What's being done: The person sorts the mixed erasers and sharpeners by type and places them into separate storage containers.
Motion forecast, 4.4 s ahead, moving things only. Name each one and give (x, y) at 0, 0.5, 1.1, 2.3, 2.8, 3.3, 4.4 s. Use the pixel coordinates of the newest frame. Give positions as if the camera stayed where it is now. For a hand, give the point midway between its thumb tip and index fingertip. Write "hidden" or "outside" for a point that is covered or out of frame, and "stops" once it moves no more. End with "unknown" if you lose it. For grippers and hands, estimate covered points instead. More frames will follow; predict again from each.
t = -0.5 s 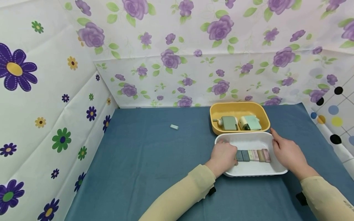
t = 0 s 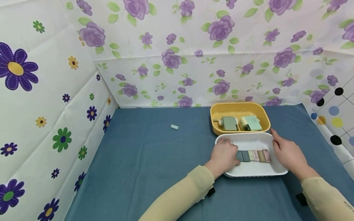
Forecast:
left hand: (232, 160) (238, 153) (239, 152) (205, 132) (182, 129) (176, 125) (175, 127)

